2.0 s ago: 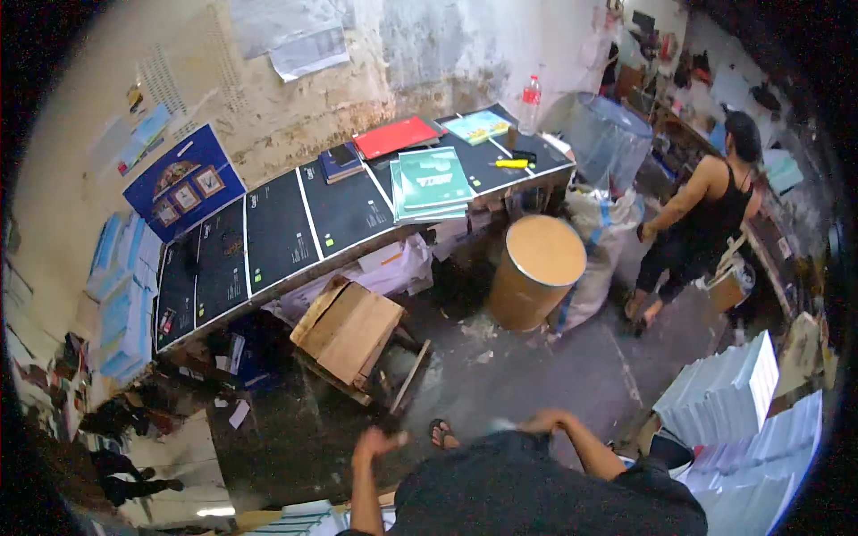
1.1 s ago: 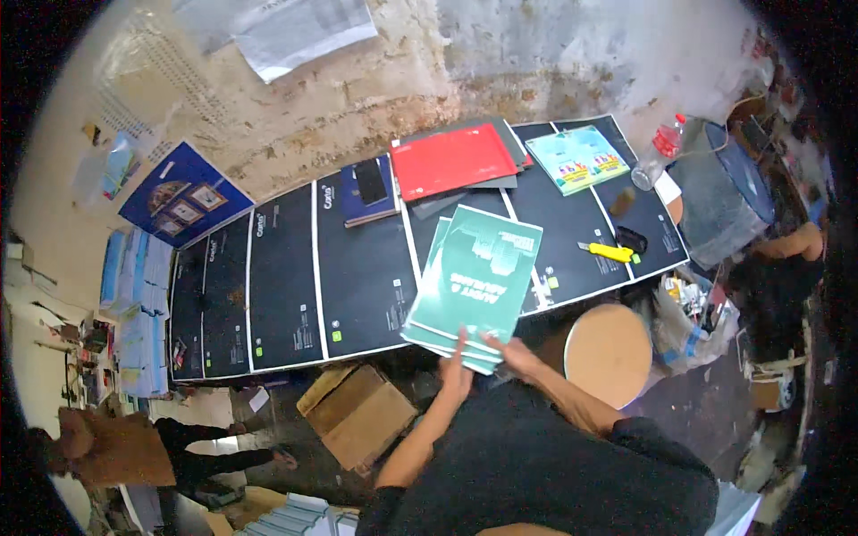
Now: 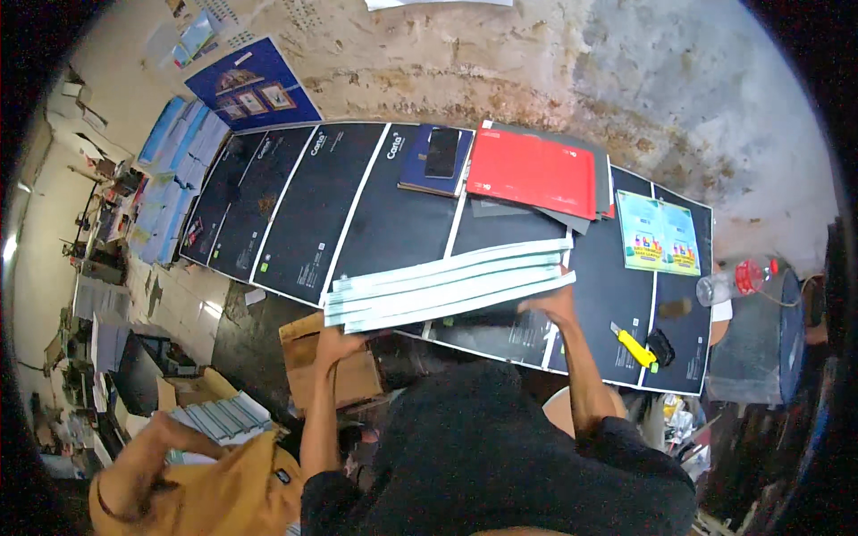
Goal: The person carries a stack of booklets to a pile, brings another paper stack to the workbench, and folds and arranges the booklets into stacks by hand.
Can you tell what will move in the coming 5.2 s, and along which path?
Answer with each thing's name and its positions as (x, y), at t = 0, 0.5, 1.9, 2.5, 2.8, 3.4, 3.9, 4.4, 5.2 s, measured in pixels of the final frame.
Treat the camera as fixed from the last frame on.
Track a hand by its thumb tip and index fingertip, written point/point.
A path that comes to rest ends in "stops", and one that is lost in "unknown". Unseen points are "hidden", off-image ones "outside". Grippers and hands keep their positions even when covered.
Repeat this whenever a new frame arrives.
stack of green Audit & Asurans booklets: (450, 285) (466, 276) (432, 357) (294, 526) outside outside outside (182, 525) (187, 487)
left hand: (380, 330)/(365, 294) (415, 307)/(381, 250) (382, 365)/(360, 338) outside/(302, 532) outside outside outside outside (200, 505)/(205, 505)
right hand: (514, 300)/(531, 259) (537, 293)/(546, 256) (470, 349)/(484, 328) (287, 483)/(286, 464) (260, 518)/(257, 505) outside outside (174, 502)/(172, 489) (177, 464)/(178, 457)

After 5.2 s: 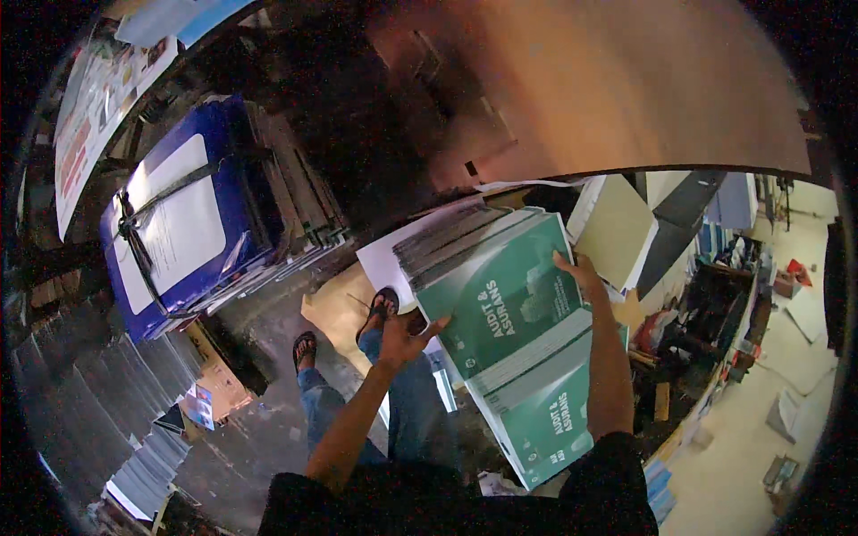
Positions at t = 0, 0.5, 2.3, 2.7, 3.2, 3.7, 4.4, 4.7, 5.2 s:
stack of white-backed green booklets: hidden hidden (422, 388) (410, 405) (386, 409) (391, 406) (364, 482) outside outside
left hand: (445, 319)/(433, 304) (457, 309)/(457, 307) (403, 377)/(404, 365) (385, 403)/(383, 394) (362, 378)/(364, 378) (378, 374)/(377, 376) (352, 439)/(343, 437) (397, 518)/(387, 507) outside
right hand: (554, 256)/(556, 248) (567, 265)/(567, 262) (431, 410)/(433, 404) (441, 409)/(441, 398) (388, 425)/(383, 413) (386, 417)/(385, 406) (348, 486)/(343, 476) outside outside

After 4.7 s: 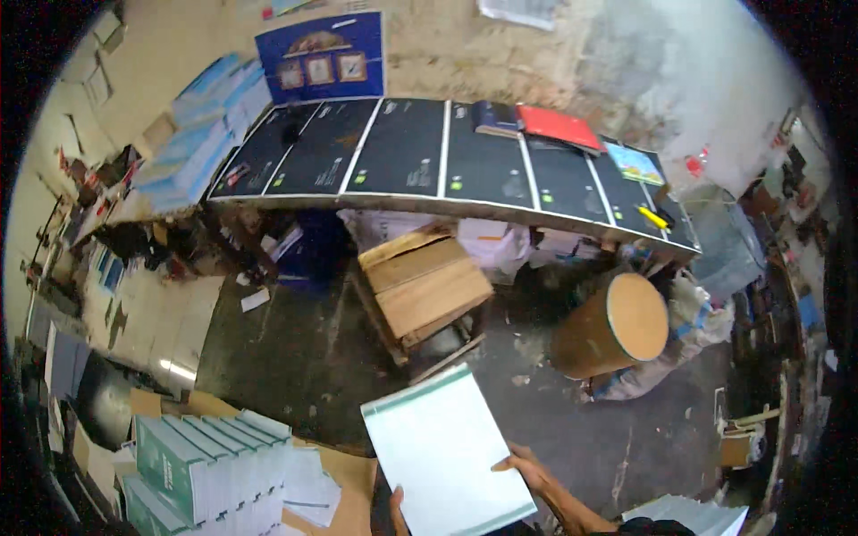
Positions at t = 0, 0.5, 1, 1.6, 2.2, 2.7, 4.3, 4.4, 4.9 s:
stack of white-backed green booklets: (446, 453) (476, 254) (458, 189) (422, 183) (426, 180) (431, 172) (463, 146) (461, 138) (438, 117)
left hand: (399, 480)/(416, 474) (424, 246)/(442, 250) (421, 170)/(429, 184) (394, 161)/(377, 188) (402, 150)/(396, 169) (403, 144)/(400, 164) (415, 129)/(415, 114) (411, 117)/(411, 99) (410, 59)/(415, 69)
right hand: (497, 465)/(489, 455) (530, 276)/(522, 258) (497, 179)/(486, 194) (467, 165)/(478, 173) (466, 178)/(482, 173) (469, 169)/(485, 169) (502, 141)/(499, 118) (502, 135)/(501, 112) (464, 115)/(472, 125)

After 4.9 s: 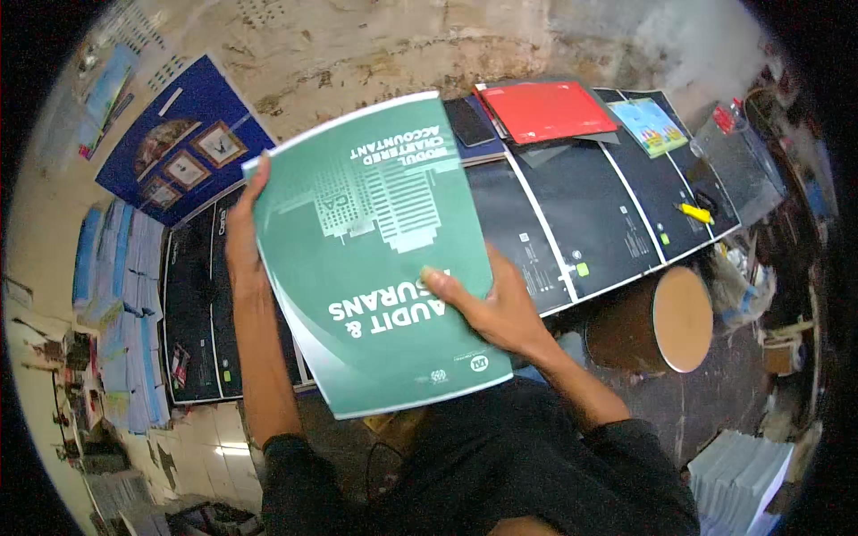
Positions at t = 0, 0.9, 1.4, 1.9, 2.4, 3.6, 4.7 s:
stack of white-backed green booklets: (375, 255) (408, 281) stops
green Audit & Asurans booklet: hidden (451, 272) (451, 272) (450, 271) (440, 270) (552, 230) (613, 246)
green Audit & Asurans booklet: hidden hidden hidden hidden hidden (414, 279) (438, 272)
left hand: (265, 165)/(289, 165) (468, 368)/(459, 314) (456, 370)/(459, 319) (443, 366)/(453, 323) (443, 377)/(451, 334) (475, 346)/(462, 292) (465, 368)/(479, 319)
right hand: (430, 281)/(443, 251) (504, 342)/(497, 341) (489, 350)/(482, 343) (487, 352)/(488, 346) (493, 368)/(496, 333) (564, 275)/(565, 273) (499, 341)/(496, 335)

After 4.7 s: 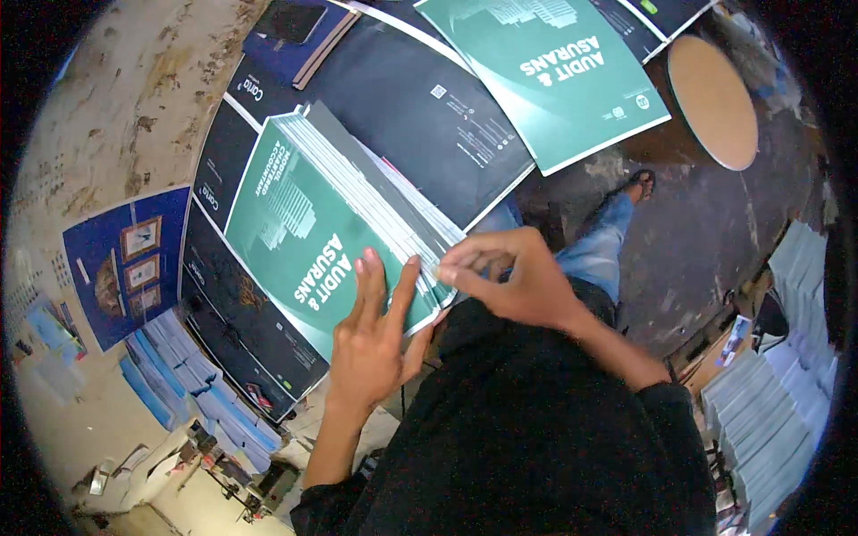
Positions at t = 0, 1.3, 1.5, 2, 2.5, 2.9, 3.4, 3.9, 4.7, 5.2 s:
green Audit & Asurans booklet: (326, 241) (292, 241) (418, 115) (405, 110) outside (542, 57) (545, 66) stops
green Audit & Asurans booklet: hidden hidden (330, 236) (330, 236) (330, 236) (330, 236) (330, 236) (322, 242) (321, 219) (438, 56)
left hand: (431, 316)/(410, 258) (416, 302)/(393, 265) (420, 266)/(374, 220) unknown
right hand: (449, 272)/(445, 262) (406, 287)/(380, 246) (425, 248)/(437, 206) (456, 193)/(472, 159) (594, 91)/(612, 66) (635, 121)/(606, 86) (470, 264)/(465, 251) (438, 300)/(409, 275) (410, 277)/(385, 237) (488, 166)/(497, 155)

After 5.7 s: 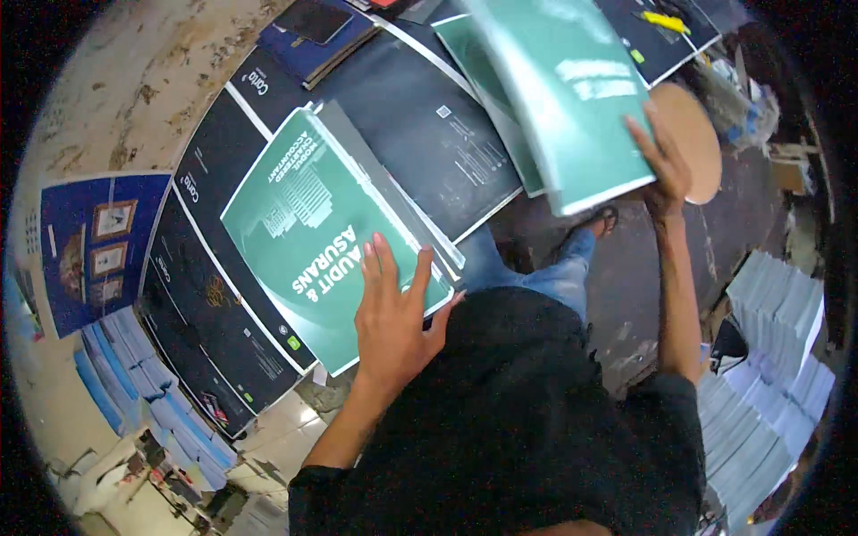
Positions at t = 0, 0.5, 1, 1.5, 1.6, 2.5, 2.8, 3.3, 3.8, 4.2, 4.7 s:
green Audit & Asurans booklet: (570, 94) (551, 105) (551, 105) (551, 105) (551, 105) hidden hidden hidden hidden hidden hidden
green Audit & Asurans booklet: (328, 237) (328, 237) (323, 243) (379, 134) (445, 107) (464, 109) stops
green Audit & Asurans booklet: hidden hidden hidden (333, 236) (333, 236) (344, 245) (392, 273) (524, 117) (560, 102) stops
gray folder with red logo: hidden hidden hidden hidden hidden hidden (300, 161) (353, 229) (385, 261) (406, 262) outside
left hand: (454, 298)/(429, 245) (422, 317)/(418, 245) (331, 359)/(316, 340) (375, 276)/(334, 238) (375, 274)/(334, 240) (323, 189)/(273, 153) (392, 213)/(340, 159) (321, 157)/(282, 145) (365, 173)/(324, 151) (384, 180)/(355, 135) (333, 280)/(282, 262)
right hand: (634, 151)/(628, 116) (483, 276)/(463, 249) (387, 326)/(362, 276) (451, 250)/(456, 206) (483, 203)/(493, 185) (571, 228)/(569, 188) (464, 302)/(485, 315) (617, 145)/(625, 131) (458, 270)/(476, 239) (436, 248)/(458, 202) unknown

